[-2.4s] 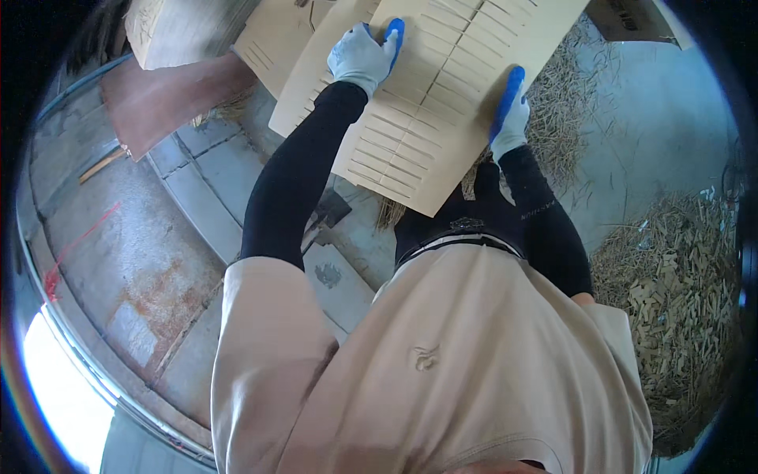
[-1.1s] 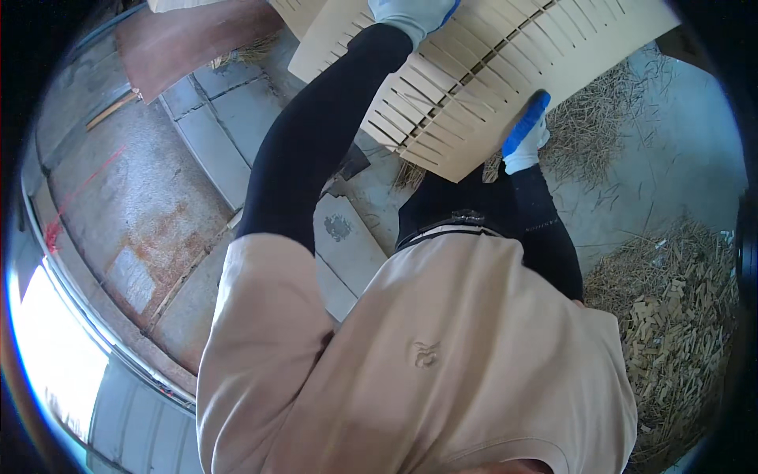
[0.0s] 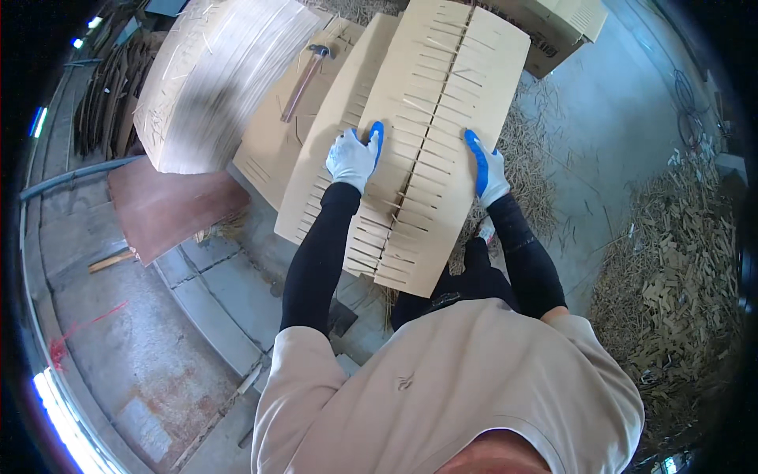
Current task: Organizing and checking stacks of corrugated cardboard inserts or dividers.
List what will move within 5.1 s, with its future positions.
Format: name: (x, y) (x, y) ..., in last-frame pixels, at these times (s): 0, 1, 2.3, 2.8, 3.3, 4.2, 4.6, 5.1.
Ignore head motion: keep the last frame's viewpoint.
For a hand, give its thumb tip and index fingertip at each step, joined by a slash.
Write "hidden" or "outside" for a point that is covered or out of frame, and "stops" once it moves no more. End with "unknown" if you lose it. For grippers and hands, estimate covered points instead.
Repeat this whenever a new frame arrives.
stack of slotted cardboard dividers: (426, 130) (333, 46) outside outside outside hidden hidden hidden
left hand: (378, 131)/(352, 134) (236, 113)/(188, 87) (95, 176)/(53, 164) (105, 137)/(55, 202) (76, 164)/(47, 168) unknown
right hand: (471, 137)/(470, 130) (451, 19)/outside unknown

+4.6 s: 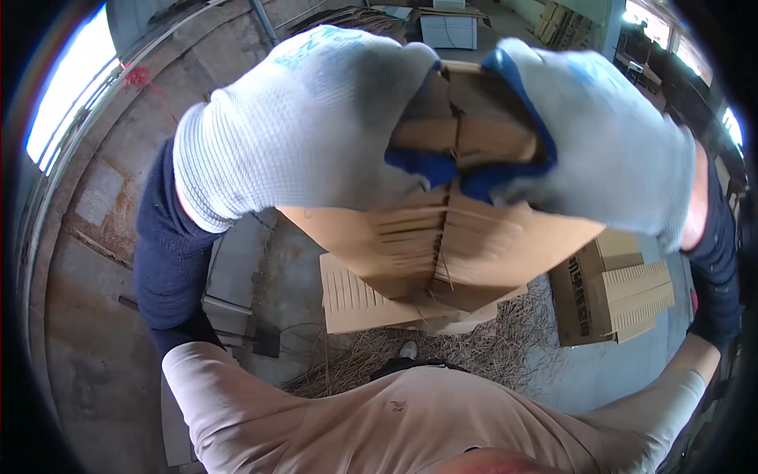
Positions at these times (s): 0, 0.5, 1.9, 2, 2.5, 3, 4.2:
stack of slotted cardboard dividers: (445, 219) (448, 204) (461, 248) (463, 249) (466, 268) (447, 260) (468, 298)
left hand: (379, 172)/(428, 65) (392, 187)/(436, 84) (379, 241)/(424, 136) (386, 231)/(419, 141) (385, 244)/(427, 143) (370, 217)/(412, 129) (378, 252)/(418, 154)
right hand: (521, 185)/(500, 84) (524, 198)/(502, 92) (545, 270)/(532, 134) (549, 273)/(544, 141) (547, 281)/(564, 147) (536, 252)/(533, 116) (578, 302)/(590, 177)

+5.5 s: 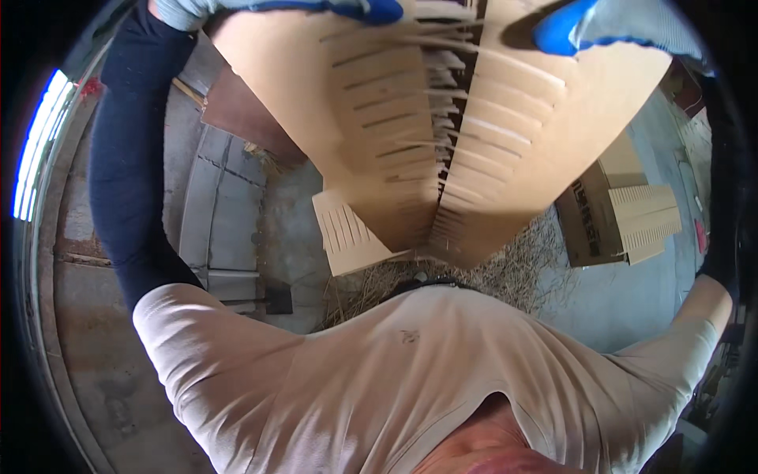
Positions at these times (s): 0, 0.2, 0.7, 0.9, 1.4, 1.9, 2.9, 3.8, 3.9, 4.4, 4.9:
stack of slotted cardboard dividers: (450, 130) (439, 128) (415, 125) (429, 87) (432, 86) (447, 158) (489, 195) (454, 114) (447, 101) (423, 89) (421, 133)

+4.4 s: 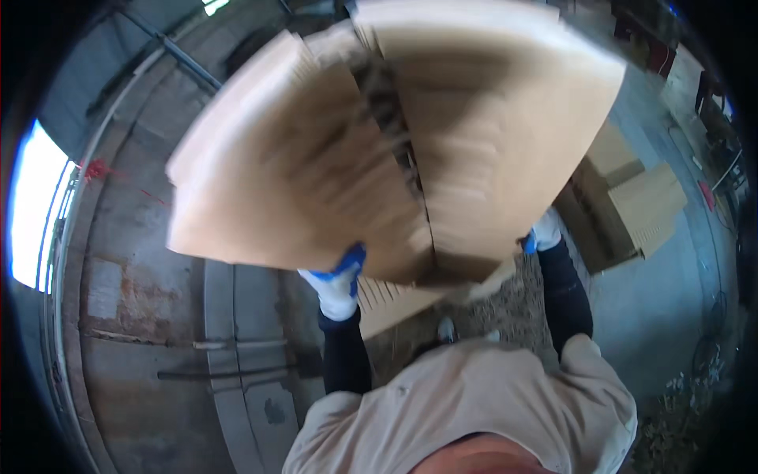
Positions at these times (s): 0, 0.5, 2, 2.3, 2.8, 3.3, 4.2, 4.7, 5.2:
stack of slotted cardboard dividers: (403, 154) (410, 198) (423, 181) (461, 210) (477, 258) (474, 278) (456, 289) (460, 284) (453, 299)
left hand: (351, 251)/(337, 239) (360, 255)/(347, 242) (377, 243)/(367, 216) (405, 236)/(399, 205) (443, 237)/(445, 232) (446, 260)/(448, 250) (438, 250)/(427, 237) (445, 254)/(432, 241) (441, 262)/(434, 243)
right hand: (510, 236)/(506, 175) (478, 243)/(487, 191) (489, 206)/(493, 169) (522, 226)/(521, 201) (520, 267)/(518, 257) (496, 305)/(501, 298) (484, 310)/(493, 301) (495, 303)/(500, 296) (492, 318)/(495, 308)

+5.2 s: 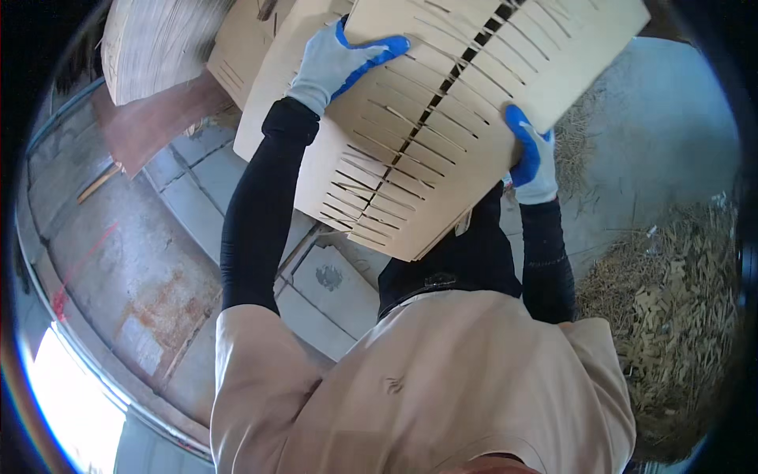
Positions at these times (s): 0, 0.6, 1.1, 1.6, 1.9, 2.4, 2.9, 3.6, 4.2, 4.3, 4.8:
stack of slotted cardboard dividers: (438, 101) (427, 96) (427, 105) (440, 101) (425, 124) (417, 131) (418, 128) (413, 110) (424, 68) (415, 66) (432, 49)
left hand: (386, 49)/(358, 23) (364, 43)/(340, 25) (362, 49)/(323, 28) (397, 37)/(362, 14) (385, 35)/(348, 17) (371, 39)/(349, 25) (377, 31)/(350, 22) (351, 58)/(354, 34) (328, 66)/(342, 56) (323, 65)/(334, 52) (334, 65)/(333, 46)
right hand: (519, 116)/(518, 96) (518, 125)/(525, 102) (508, 111)/(504, 89) (525, 106)/(523, 87) (489, 180)/(490, 155) (460, 165)/(463, 134) (468, 168)/(480, 139) (463, 173)/(482, 147) (484, 156)/(489, 135) (494, 145)/(500, 125) (528, 104)/(557, 81)

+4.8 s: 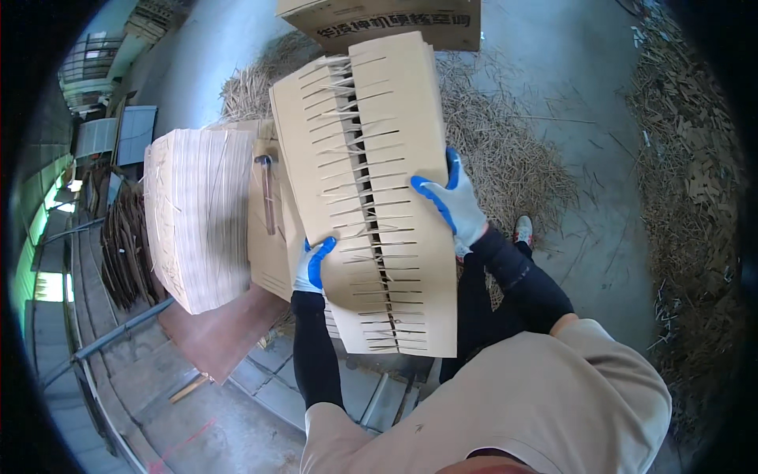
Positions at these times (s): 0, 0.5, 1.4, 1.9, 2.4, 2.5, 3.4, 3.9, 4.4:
stack of slotted cardboard dividers: (367, 196) (365, 209) (407, 205) (398, 188) (362, 240) (366, 241) (356, 236) (354, 255) (369, 252)
left hand: (330, 241)/(323, 230) (335, 248)/(323, 235) (363, 234)/(356, 220) (339, 240)/(307, 209) (332, 267)/(328, 264) (331, 265)/(328, 261) (329, 251)/(296, 274) (321, 258)/(291, 282) (327, 259)/(298, 280)
right hand: (420, 179)/(433, 148) (409, 165)/(414, 146) (454, 193)/(452, 174) (470, 171)/(464, 150) (401, 215)/(400, 198) (412, 222)/(409, 204) (424, 236)/(415, 218) (415, 259)/(406, 230) (425, 253)/(414, 227)

